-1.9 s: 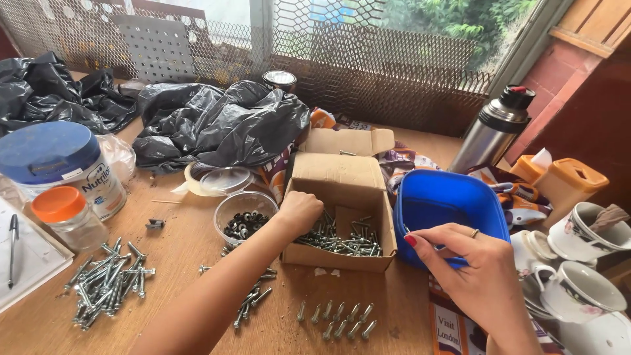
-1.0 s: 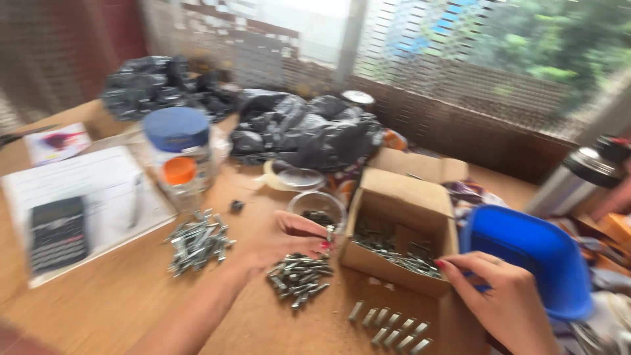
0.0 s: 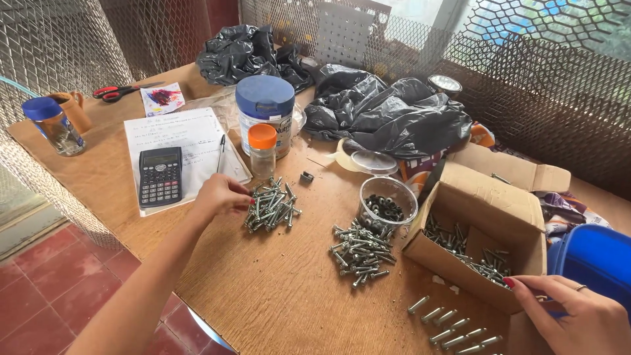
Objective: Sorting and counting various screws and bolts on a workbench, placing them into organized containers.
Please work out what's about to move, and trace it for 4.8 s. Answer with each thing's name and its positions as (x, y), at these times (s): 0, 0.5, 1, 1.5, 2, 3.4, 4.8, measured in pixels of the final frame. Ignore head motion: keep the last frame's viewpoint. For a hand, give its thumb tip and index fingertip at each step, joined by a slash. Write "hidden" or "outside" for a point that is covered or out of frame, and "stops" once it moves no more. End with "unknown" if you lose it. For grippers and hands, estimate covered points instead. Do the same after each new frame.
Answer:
left hand: (255, 201)/(252, 198) (258, 213)/(256, 209) (261, 212)/(256, 211) (260, 205)/(257, 197) (341, 242)/(342, 233) (419, 261)/(452, 276) (422, 293)/(432, 293)
right hand: (514, 289)/(515, 284) (512, 293)/(513, 286) (505, 297)/(504, 288) (508, 301)/(507, 292) (514, 304)/(512, 297) (514, 291)/(510, 293) (475, 272)/(475, 272)

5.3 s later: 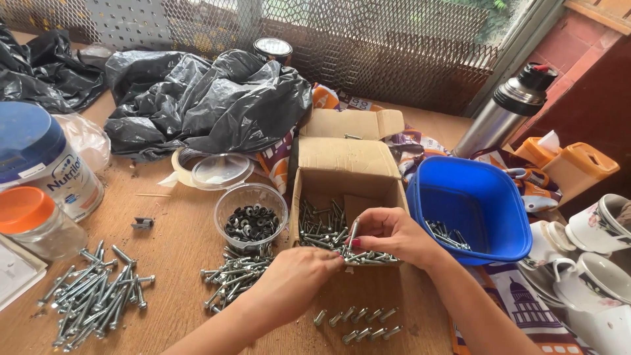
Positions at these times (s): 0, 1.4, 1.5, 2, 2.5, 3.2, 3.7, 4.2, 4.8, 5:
long silver bolt: (353, 234) (245, 237) (205, 244) (108, 268) hidden hidden hidden hidden hidden hidden
left hand: (304, 274)/(339, 267) (241, 252)/(255, 219) (202, 260)/(212, 227) (111, 284)/(115, 275) (125, 226)/(124, 231) (304, 229)/(313, 220) (293, 249)/(298, 238) (235, 263)/(237, 263) (247, 262)/(241, 255) (256, 247)/(257, 242)
right hand: (354, 245)/(351, 236) (332, 218)/(330, 212) (327, 212)/(325, 204) (329, 210)/(325, 205) (332, 211)/(329, 204) (340, 236)/(333, 211) (327, 229)/(320, 212) (319, 204)/(319, 198) (327, 197)/(323, 192) (332, 205)/(326, 191)

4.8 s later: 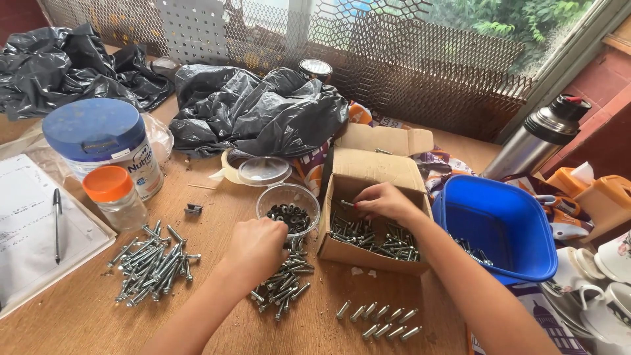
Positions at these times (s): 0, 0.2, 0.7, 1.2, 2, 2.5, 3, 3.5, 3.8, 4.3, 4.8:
short silver bolt: (347, 203) (352, 204) (321, 247) hidden hidden hidden hidden hidden hidden hidden hidden
short silver bolt: hidden hidden hidden hidden hidden (344, 222) (317, 244) hidden hidden hidden hidden
left hand: (280, 254)/(275, 247) (292, 239)/(293, 235) (312, 253)/(320, 249) (271, 252)/(274, 256) (287, 259)/(279, 252) (308, 241)/(310, 235) (310, 254)/(315, 251) (252, 261)/(267, 267) (262, 266)/(272, 269) (265, 262)/(273, 271) (300, 269)/(286, 268)
right hand: (356, 205)/(353, 200) (363, 209)/(357, 197) (323, 252)/(318, 236) (352, 213)/(348, 208) (350, 219)/(348, 208) (345, 226)/(340, 211) (318, 252)/(316, 243) (337, 240)/(330, 241) (368, 221)/(360, 218) (376, 236)/(367, 227) (375, 243)/(374, 242)

